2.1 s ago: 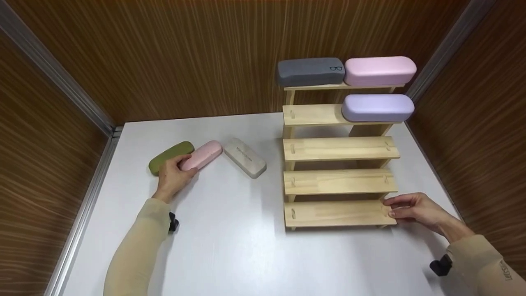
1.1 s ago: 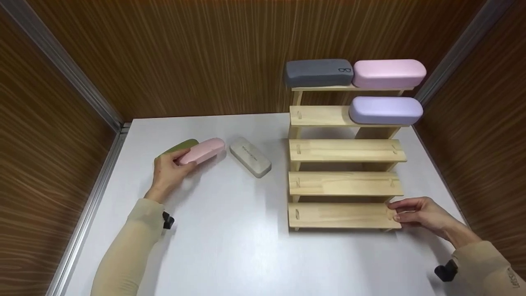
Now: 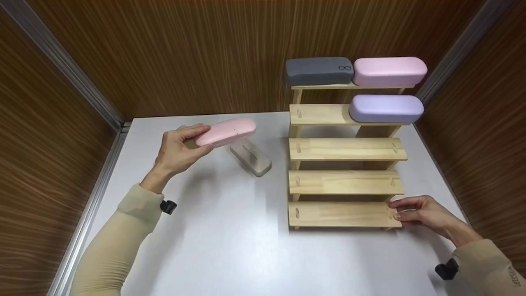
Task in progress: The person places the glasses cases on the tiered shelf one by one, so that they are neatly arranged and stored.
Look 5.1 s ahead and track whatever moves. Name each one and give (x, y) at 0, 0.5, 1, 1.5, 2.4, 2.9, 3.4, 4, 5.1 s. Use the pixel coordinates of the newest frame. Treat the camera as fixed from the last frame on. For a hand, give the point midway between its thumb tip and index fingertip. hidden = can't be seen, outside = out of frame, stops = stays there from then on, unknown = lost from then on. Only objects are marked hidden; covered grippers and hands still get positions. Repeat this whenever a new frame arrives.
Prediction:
slim pale pink glasses case: (226, 133) (243, 124) (274, 119) (302, 113) (316, 110) stops
left hand: (216, 135) (232, 127) (262, 120) (292, 113) (307, 108) (308, 109) (306, 109) (299, 108) (249, 142)

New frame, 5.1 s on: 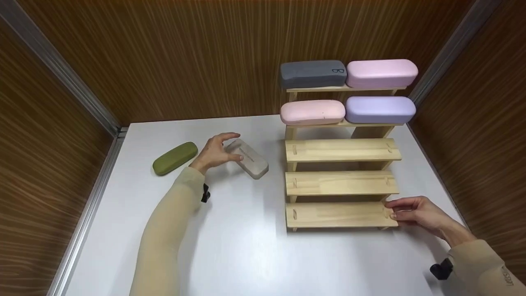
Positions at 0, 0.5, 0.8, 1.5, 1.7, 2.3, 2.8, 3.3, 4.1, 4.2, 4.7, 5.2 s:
off-white glasses case with lettering: (247, 159) (248, 160) (249, 158) (252, 157) (252, 156) (243, 160) (240, 159) (246, 155) (278, 148) (285, 147) (321, 150) (360, 151)
left hand: (246, 145) (252, 154) (249, 156) (247, 156) (246, 157) (236, 161) (232, 162) (236, 161) (266, 152) (273, 152) (308, 152) (349, 152)

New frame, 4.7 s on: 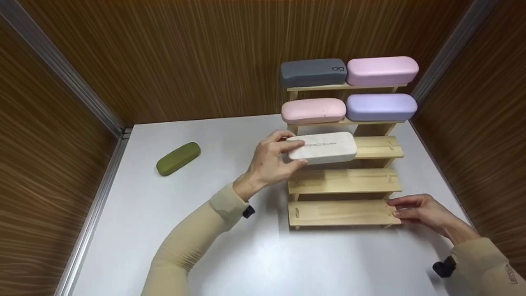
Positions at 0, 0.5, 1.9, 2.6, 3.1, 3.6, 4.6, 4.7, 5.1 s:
off-white glasses case with lettering: (322, 148) (362, 149) (383, 144) stops
left hand: (309, 151) (350, 150) (371, 144) (334, 157) (271, 158) (202, 150) (180, 158) stops

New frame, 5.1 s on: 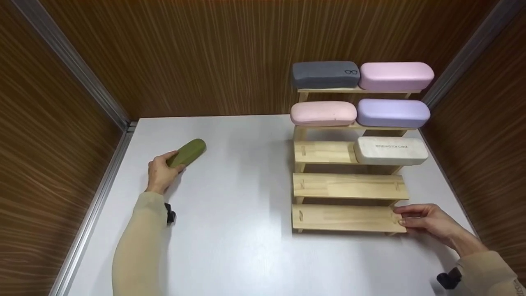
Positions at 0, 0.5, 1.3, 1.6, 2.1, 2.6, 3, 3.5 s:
olive green glasses case: (186, 155) (194, 156) (222, 151) (236, 152) (261, 153) (294, 151) (312, 149) (320, 150)
left hand: (185, 156) (193, 156) (221, 151) (234, 153) (257, 154) (290, 151) (307, 148) (315, 149)

